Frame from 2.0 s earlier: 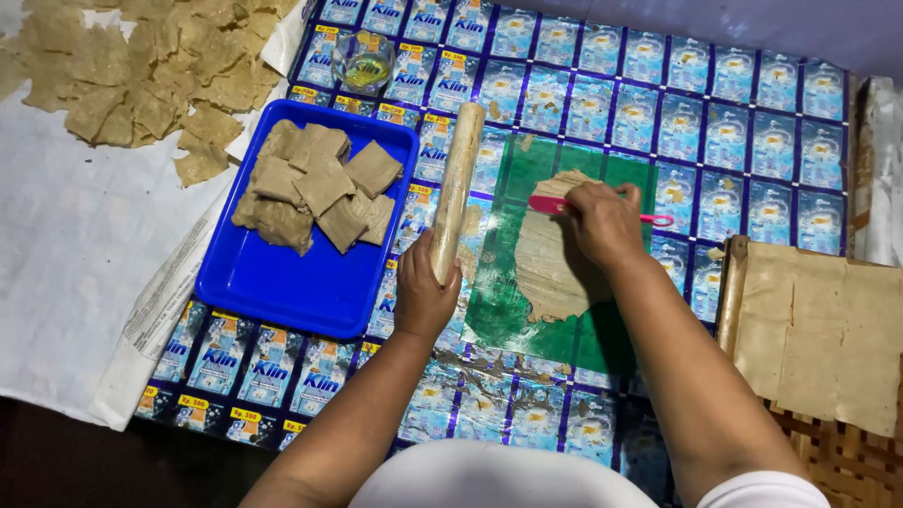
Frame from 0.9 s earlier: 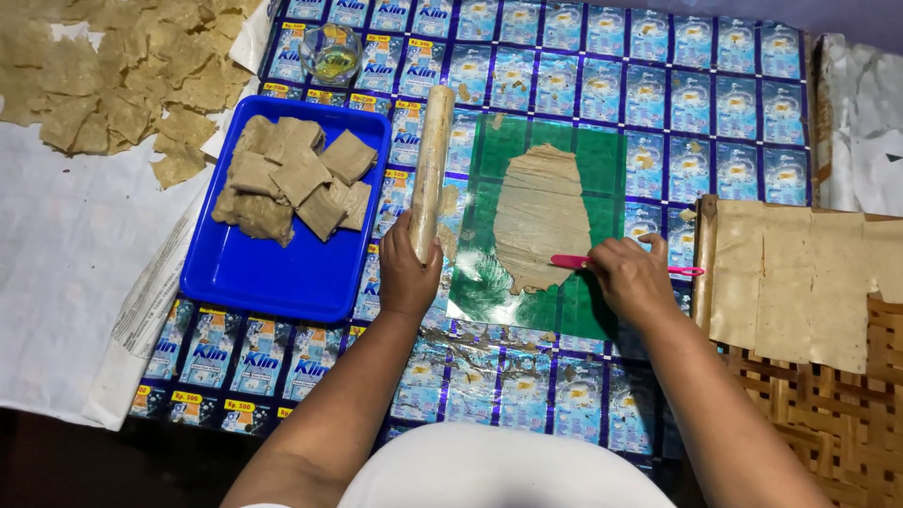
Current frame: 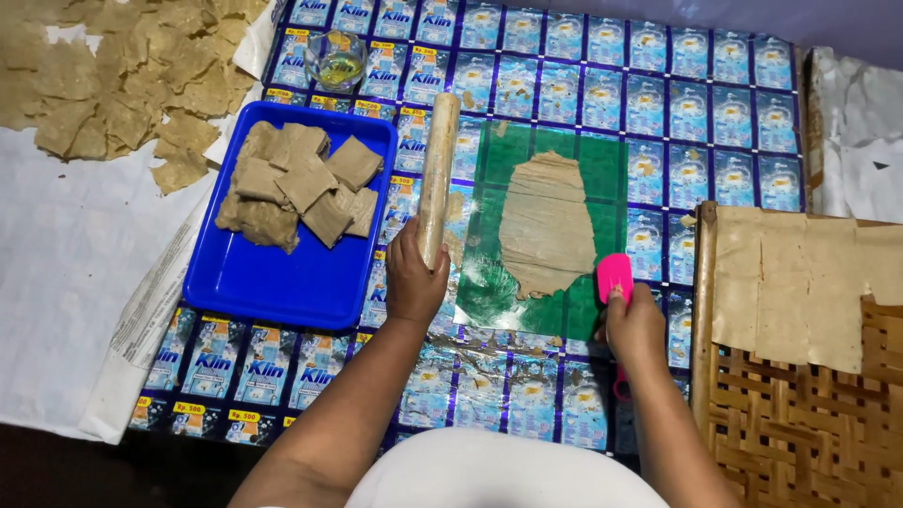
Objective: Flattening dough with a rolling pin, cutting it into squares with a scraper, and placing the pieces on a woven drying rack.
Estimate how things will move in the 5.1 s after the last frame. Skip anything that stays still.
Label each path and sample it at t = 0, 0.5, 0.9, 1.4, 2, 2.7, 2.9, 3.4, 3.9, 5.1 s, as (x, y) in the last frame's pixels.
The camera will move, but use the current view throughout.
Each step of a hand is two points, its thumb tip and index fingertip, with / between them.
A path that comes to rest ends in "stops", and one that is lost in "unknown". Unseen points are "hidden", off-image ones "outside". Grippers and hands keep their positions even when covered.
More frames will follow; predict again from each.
pink plastic scraper: (618, 322) (515, 304) (589, 332) (572, 325) (575, 290) (572, 272) (538, 305) (528, 307) (531, 260) (628, 237)
large sheet of tan dough: (546, 224) (546, 224) (546, 224) (546, 224) (546, 224) (546, 224) (546, 224) (546, 224) (546, 224) (543, 198)
small ragged dough scrap: hidden (510, 265) (525, 287) (509, 274) (448, 244) stops
left hand: (441, 248)/(418, 220) (518, 297)/(523, 265) (509, 313)/(504, 289) (513, 290)/(508, 281) (483, 273)/(496, 264) (483, 272)/(487, 265) (489, 276)/(508, 251) (499, 283)/(513, 261) (499, 279)/(512, 255) (498, 271)/(504, 246)
right hand: (609, 296)/(618, 305) (519, 318)/(520, 304) (583, 325)/(596, 325) (570, 300)/(583, 296) (572, 265)/(586, 260) (569, 245)/(584, 242) (535, 282)/(548, 276) (526, 283)/(537, 275) (532, 233)/(542, 230) (612, 230)/(599, 219)

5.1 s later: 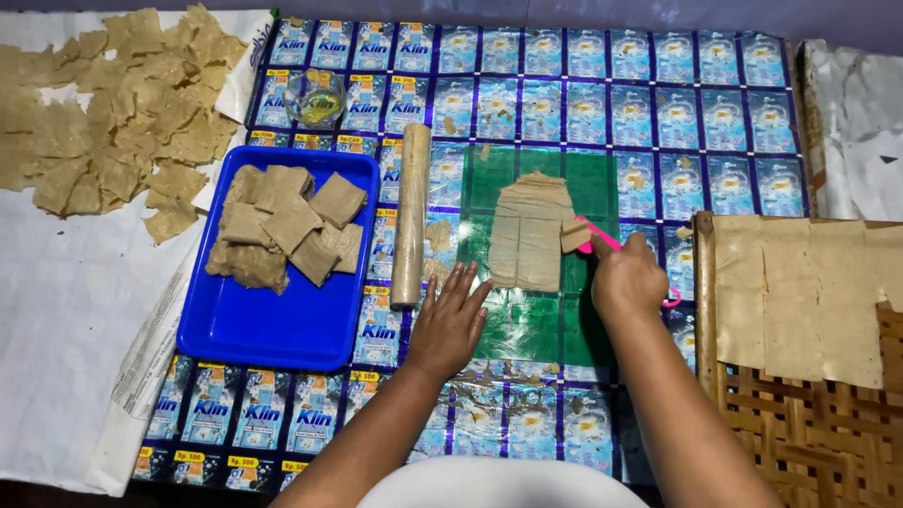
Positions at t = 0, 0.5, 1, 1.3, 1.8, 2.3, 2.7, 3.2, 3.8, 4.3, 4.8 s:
pink plastic scraper: (625, 261) (629, 189) (579, 269) (571, 278) (603, 299) (622, 314) stops
large sheet of tan dough: (532, 226) (522, 198) (530, 201) stops
thin cut dough square: (539, 254) (539, 254) (534, 256) (541, 262) (515, 275) (600, 283) (828, 357) outside outside outside outside
left hand: (486, 310)/(492, 282) (471, 305)/(490, 273) (490, 276)/(502, 263) (487, 237)/(512, 249) (471, 245)/(495, 259) (600, 263)/(598, 270) (836, 342)/(826, 356) outside outside outside (842, 324)/(866, 303)
right hand: (607, 254)/(593, 243) (616, 184)/(624, 191) (570, 262)/(574, 267) (566, 278)/(572, 281) (595, 323)/(611, 293) (690, 401)/(697, 375) (785, 490)/(806, 461) (795, 502)/(821, 476) (792, 507)/(818, 481) (795, 507)/(821, 480) (796, 498)/outside

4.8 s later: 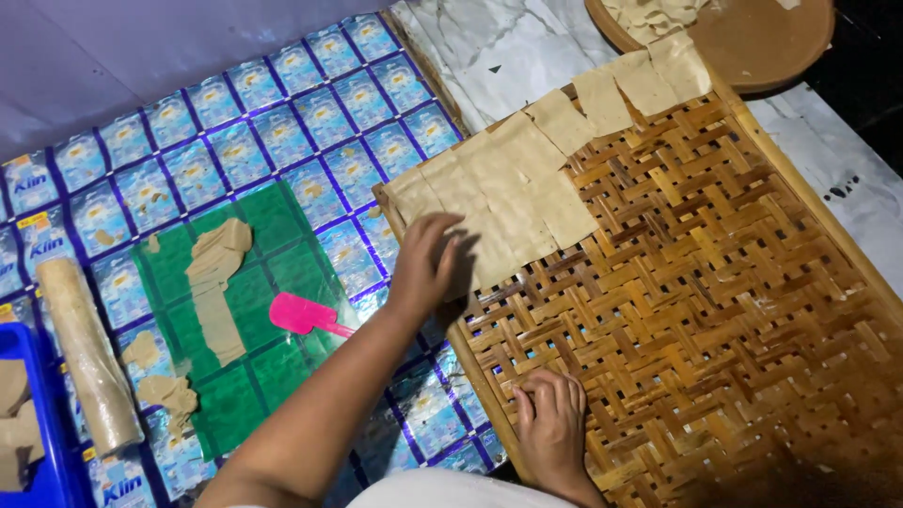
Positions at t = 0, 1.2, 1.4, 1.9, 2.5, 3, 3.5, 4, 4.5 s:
pink plastic scraper: (330, 325) (268, 407) (252, 316) (188, 369) (267, 278) (229, 313) (271, 247) (245, 240) (253, 284)
large sheet of tan dough: (214, 265) (214, 265) (216, 267) (186, 274) (196, 264) (191, 270) (201, 255) (205, 262) (210, 290)
small ragged dough scrap: (169, 398) (169, 398) (169, 398) (164, 374) hidden hidden hidden hidden hidden
left hand: (456, 244)/(460, 219) (164, 439)/(94, 428) (189, 425)/(113, 421) (146, 412)/(101, 390) (189, 299)/(195, 275) (168, 299)/(183, 261) (199, 272)/(172, 249) (204, 270)/(196, 243) (228, 292)/(210, 269)
right hand: (516, 392)/(526, 392) (278, 410)/(271, 401) (248, 325)/(236, 317) (190, 379)/(187, 373) (266, 279)/(279, 278) (229, 320)/(221, 314) (270, 249)/(284, 259) (260, 245)/(253, 238) (274, 308)/(249, 285)

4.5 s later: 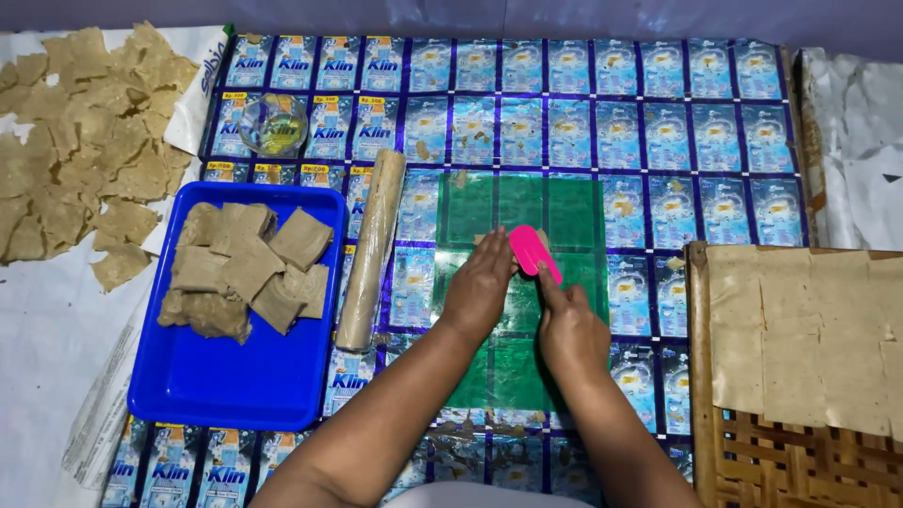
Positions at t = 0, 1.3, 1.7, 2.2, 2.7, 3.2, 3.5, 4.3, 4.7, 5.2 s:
wooden rolling pin: (371, 250) (514, 236) (520, 250) (519, 254) (518, 238) (515, 268) (516, 259) (517, 256) (513, 288) (517, 296)
pink plastic scraper: (549, 275) (467, 419) stops
left hand: (516, 266)/(512, 237) (496, 266)/(512, 225) (498, 220)/(489, 192) (489, 236)/(473, 205) (479, 203)/(472, 168) (487, 268)/(471, 230) (472, 282)/(472, 245) (470, 211)/(465, 173) (473, 278)/(463, 242) (477, 292)/(464, 254)
right hand: (552, 306)/(538, 270) (549, 209)/(567, 221) (565, 225)/(566, 191) (554, 232)/(576, 198) (558, 198)/(570, 157) (546, 259)/(563, 217) (562, 290)/(558, 240) (551, 209)/(566, 175) (550, 275)/(572, 233) (544, 301)/(578, 257)

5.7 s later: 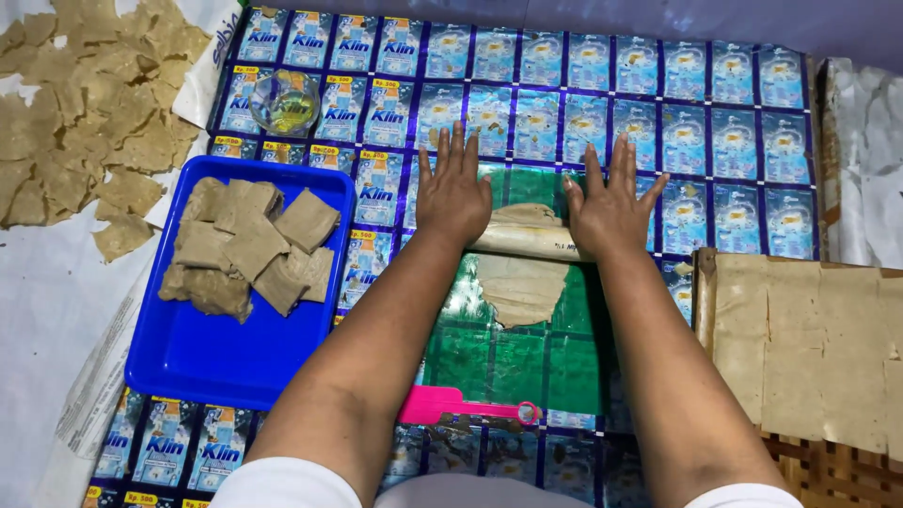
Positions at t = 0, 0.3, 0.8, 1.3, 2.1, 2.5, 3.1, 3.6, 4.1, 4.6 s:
wooden rolling pin: (528, 240) (524, 255) (516, 297) (516, 313) (513, 320) (514, 304) (516, 287) (514, 337) (518, 266) (522, 250)
left hand: (485, 175)/(473, 137) (481, 216)/(474, 172) (474, 295)/(468, 255) (457, 314)/(466, 286) (471, 318)/(465, 277) (486, 286)/(470, 246) (479, 251)/(471, 215) (464, 367)/(463, 320) (487, 229)/(474, 189) (489, 180)/(469, 140)
right hand: (569, 178)/(591, 147) (561, 215)/(581, 181) (555, 297)/(583, 253) (568, 333)/(575, 287) (552, 330)/(584, 285) (550, 295)/(587, 255) (557, 259)/(576, 219) (538, 374)/(577, 328) (556, 235)/(580, 194) (564, 183)/(593, 149)

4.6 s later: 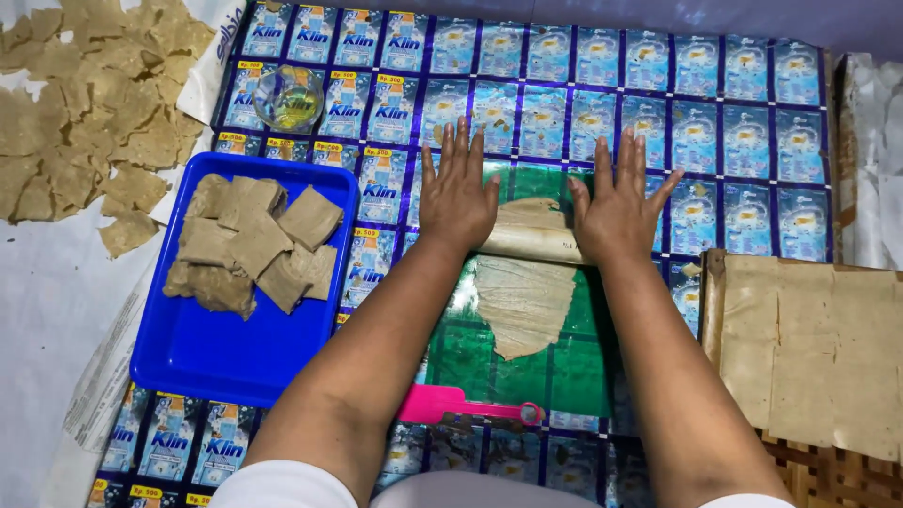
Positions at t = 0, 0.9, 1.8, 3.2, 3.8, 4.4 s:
wooden rolling pin: (531, 243) (521, 295) (523, 275) (534, 310) (443, 246) (403, 250)
pink plastic scraper: (470, 408) (470, 408) (470, 408) (470, 408) (472, 418) (650, 346)
left hand: (498, 173)/(478, 133) (485, 310)/(473, 261) (486, 272)/(482, 229) (500, 312)/(484, 267) (421, 309)/(398, 286) (400, 314)/(376, 286)
right hand: (573, 175)/(603, 141) (551, 315)/(591, 268) (561, 271)/(585, 224) (558, 331)/(598, 284) (475, 425)/(465, 405) (645, 355)/(639, 353)

